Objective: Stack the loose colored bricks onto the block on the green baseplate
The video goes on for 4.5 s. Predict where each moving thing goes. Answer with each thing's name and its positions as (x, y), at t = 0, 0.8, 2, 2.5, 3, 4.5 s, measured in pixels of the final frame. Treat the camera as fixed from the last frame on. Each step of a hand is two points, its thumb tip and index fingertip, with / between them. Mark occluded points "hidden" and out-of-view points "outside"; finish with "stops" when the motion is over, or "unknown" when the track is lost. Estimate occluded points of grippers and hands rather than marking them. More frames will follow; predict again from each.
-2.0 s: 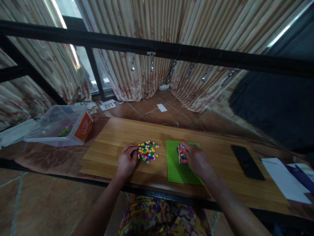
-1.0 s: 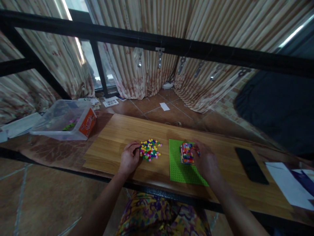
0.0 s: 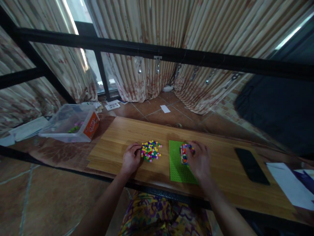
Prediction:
right hand: (188, 148)/(186, 143) (162, 148)/(160, 150) (203, 154)/(199, 153) (202, 153)/(199, 152) (201, 153)/(202, 152) (161, 155)/(157, 158)

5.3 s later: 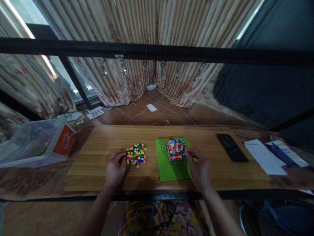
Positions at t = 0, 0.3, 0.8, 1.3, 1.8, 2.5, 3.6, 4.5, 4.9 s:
pile of small colored bricks: (136, 155) (136, 155) (136, 155) (136, 155) (136, 155) (136, 156) (144, 166) stops
left hand: (125, 158)/(127, 155) (125, 157)/(127, 155) (125, 157)/(127, 155) (125, 157)/(127, 155) (125, 158)/(127, 155) (127, 155)/(127, 149) (141, 166)/(141, 154) (149, 174)/(141, 156) (147, 172)/(141, 157)
right hand: (187, 153)/(185, 151) (185, 150)/(184, 148) (185, 149)/(186, 145) (184, 149)/(187, 144) (184, 152)/(184, 148) (145, 151)/(135, 143) (156, 164)/(149, 161) (187, 160)/(183, 158) (185, 149)/(180, 152)

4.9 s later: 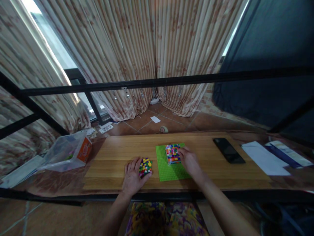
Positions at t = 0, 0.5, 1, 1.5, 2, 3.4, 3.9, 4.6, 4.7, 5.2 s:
right hand: (180, 152)/(176, 155) (179, 151)/(177, 153) (179, 152)/(177, 153) (182, 172)/(178, 170) (152, 175)/(148, 174) (178, 153)/(173, 150) (180, 152)/(178, 148) (178, 150)/(178, 146) (178, 150)/(178, 146) (156, 166)/(149, 167)

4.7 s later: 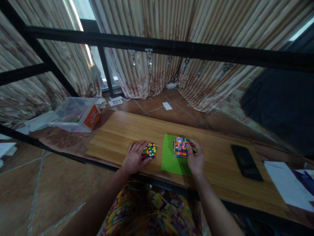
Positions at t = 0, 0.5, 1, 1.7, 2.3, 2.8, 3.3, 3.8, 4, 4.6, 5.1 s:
small yellow brick: hidden hidden (157, 153) (172, 155) (195, 150) (185, 146) (185, 144) hidden hidden hidden hidden
left hand: (151, 158)/(149, 144) (153, 163)/(150, 145) (152, 162)/(149, 145) (152, 160)/(149, 145) (152, 159)/(149, 144) (152, 159)/(149, 144) (152, 159)/(149, 145) (152, 160)/(149, 145) (152, 163)/(149, 144) (146, 168)/(147, 143) (143, 162)/(143, 142)
right hand: (190, 145)/(190, 141) (160, 154)/(153, 152) (157, 154)/(154, 154) (175, 155)/(172, 152) (195, 150)/(192, 149) (187, 147)/(185, 146) (187, 145)/(186, 144) (186, 147)/(184, 145) (170, 155)/(167, 152) (152, 158)/(150, 156) (145, 160)/(143, 156)

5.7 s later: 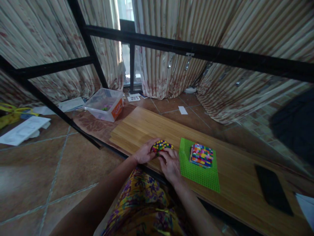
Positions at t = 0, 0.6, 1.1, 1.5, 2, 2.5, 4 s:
small lime green brick: hidden hidden hidden hidden hidden (164, 150) (183, 176)
left hand: (155, 154)/(161, 140) (154, 149)/(160, 139) (153, 149)/(159, 139) (153, 149)/(160, 139) (154, 149)/(160, 139) (156, 147)/(158, 138) (188, 181)/(182, 182)
right hand: (161, 157)/(158, 153) (159, 154)/(156, 153) (158, 155)/(156, 151) (163, 153)/(159, 151) (160, 153)/(157, 152) (165, 153)/(163, 152) (197, 175)/(192, 173)

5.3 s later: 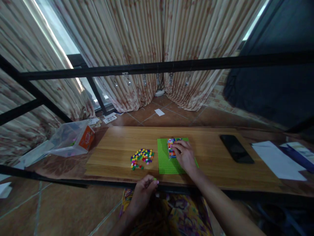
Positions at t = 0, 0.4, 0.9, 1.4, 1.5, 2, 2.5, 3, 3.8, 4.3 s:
small pink brick: (158, 182) (157, 181) (157, 182) (158, 176) (158, 172) (158, 173) (159, 173) (175, 150) (172, 147) (172, 147)
small lime green brick: (155, 179) (155, 179) (154, 178) (155, 174) (154, 171) (157, 168) (158, 170) (165, 187) (165, 188) (163, 185)
left hand: (158, 181)/(157, 187) (158, 180)/(156, 186) (157, 181)/(155, 187) (159, 175)/(158, 180) (158, 172)/(158, 174) (159, 171)/(159, 171) (160, 171)/(162, 174) (167, 188)/(168, 195) (166, 190)/(167, 195) (164, 186)/(165, 192)
right hand: (174, 147)/(171, 147) (173, 147)/(171, 146) (175, 147)/(171, 147) (175, 150)/(171, 146) (175, 152)/(171, 146) (160, 169)/(159, 168) (161, 170)/(160, 171) (176, 150)/(175, 149) (173, 147)/(172, 147) (174, 150)/(171, 148)

